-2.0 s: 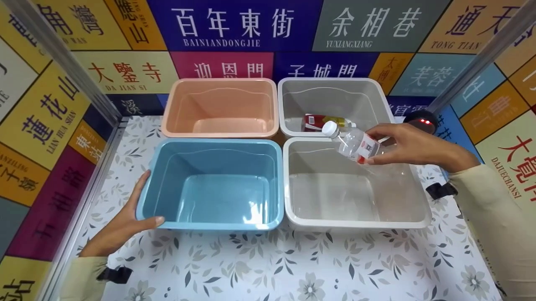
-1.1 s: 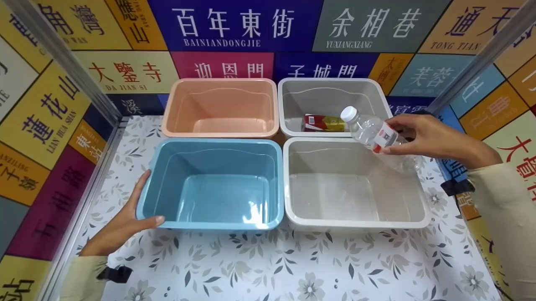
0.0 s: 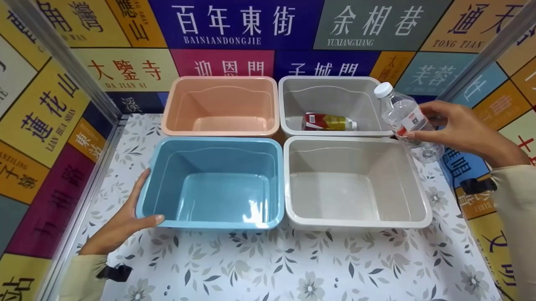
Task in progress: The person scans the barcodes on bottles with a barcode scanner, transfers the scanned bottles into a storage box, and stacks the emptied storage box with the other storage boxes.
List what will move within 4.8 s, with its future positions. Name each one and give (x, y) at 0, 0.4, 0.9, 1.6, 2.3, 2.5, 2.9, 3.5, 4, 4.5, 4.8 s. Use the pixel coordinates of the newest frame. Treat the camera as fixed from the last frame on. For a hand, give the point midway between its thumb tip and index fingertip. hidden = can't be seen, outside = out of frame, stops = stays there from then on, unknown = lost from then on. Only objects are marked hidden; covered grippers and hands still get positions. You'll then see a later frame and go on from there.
clear water bottle with white cap: (410, 123) (415, 124) (419, 126) (418, 130) (418, 134) (418, 136) (418, 136) (420, 139) (423, 137) (427, 133) (428, 131)
right hand: (414, 120) (419, 120) (422, 121) (426, 127) (424, 132) (424, 132) (423, 133) (426, 136) (427, 135) (432, 131) (433, 129)

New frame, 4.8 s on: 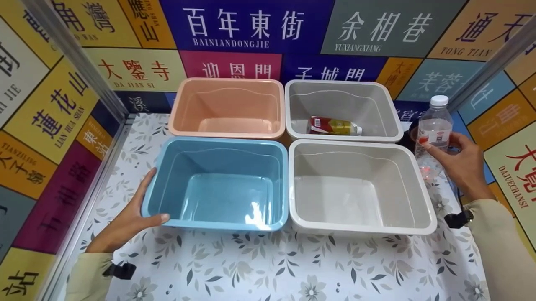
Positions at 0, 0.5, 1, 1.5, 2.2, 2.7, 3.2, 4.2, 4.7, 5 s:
clear water bottle with white cap: (434, 138) (434, 135) (433, 132) (430, 130) (426, 126) (422, 125) (417, 121) (400, 115) (390, 110) (382, 109)
right hand: (439, 136) (439, 133) (438, 130) (437, 127) (432, 124) (429, 122) (424, 119) (403, 113) (394, 111) (389, 111)

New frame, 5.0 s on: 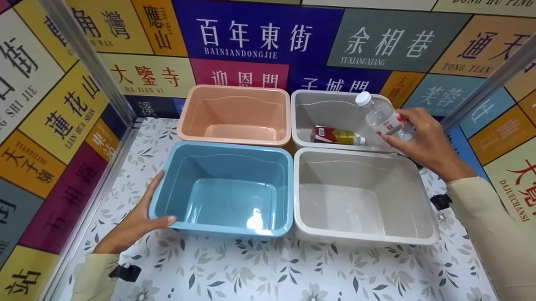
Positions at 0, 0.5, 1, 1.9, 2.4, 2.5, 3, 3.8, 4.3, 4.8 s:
clear water bottle with white cap: (386, 120) (373, 118) (362, 118) (349, 117) (340, 118) (339, 118) (328, 119) (316, 120) (305, 119) (291, 117)
right hand: (392, 123) (381, 121) (371, 120) (357, 118) (350, 118) (349, 118) (340, 120) (328, 121) (319, 119) (307, 118)

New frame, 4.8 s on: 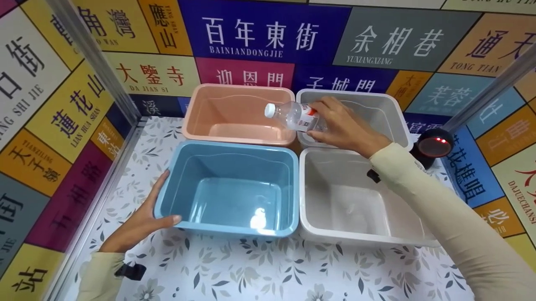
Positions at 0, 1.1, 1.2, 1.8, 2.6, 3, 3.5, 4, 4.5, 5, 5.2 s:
clear water bottle with white cap: (297, 116) (276, 113) (274, 113) (264, 112) (255, 112) (251, 114) (244, 116) (239, 118) (235, 121) stops
right hand: (313, 117) (292, 113) (290, 112) (279, 112) (270, 111) (267, 112) (259, 112) (254, 115) (251, 118) stops

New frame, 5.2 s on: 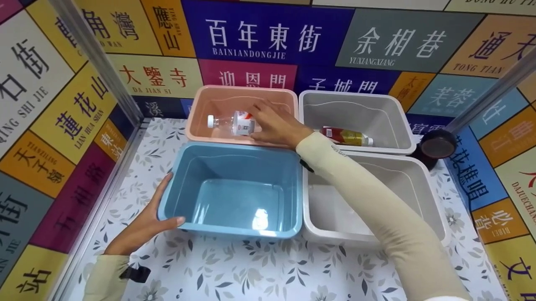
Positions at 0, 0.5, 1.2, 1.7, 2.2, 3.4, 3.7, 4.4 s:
clear water bottle with white cap: (239, 123) (240, 126) (240, 127) (250, 133) stops
right hand: (252, 120) (251, 121) (251, 122) (255, 125) (262, 129) (300, 133) (312, 132) (341, 127)

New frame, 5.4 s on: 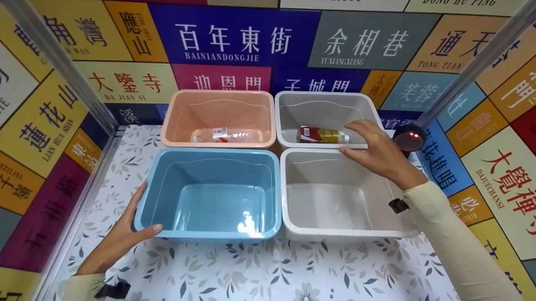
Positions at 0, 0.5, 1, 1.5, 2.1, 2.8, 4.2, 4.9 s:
left hand: (157, 197) (157, 197) (157, 197) (157, 196) (157, 197) (157, 197) (157, 192) (170, 190)
right hand: (347, 135) (360, 143) (370, 146) (382, 147) (398, 152) (406, 164) (412, 189) (414, 192)

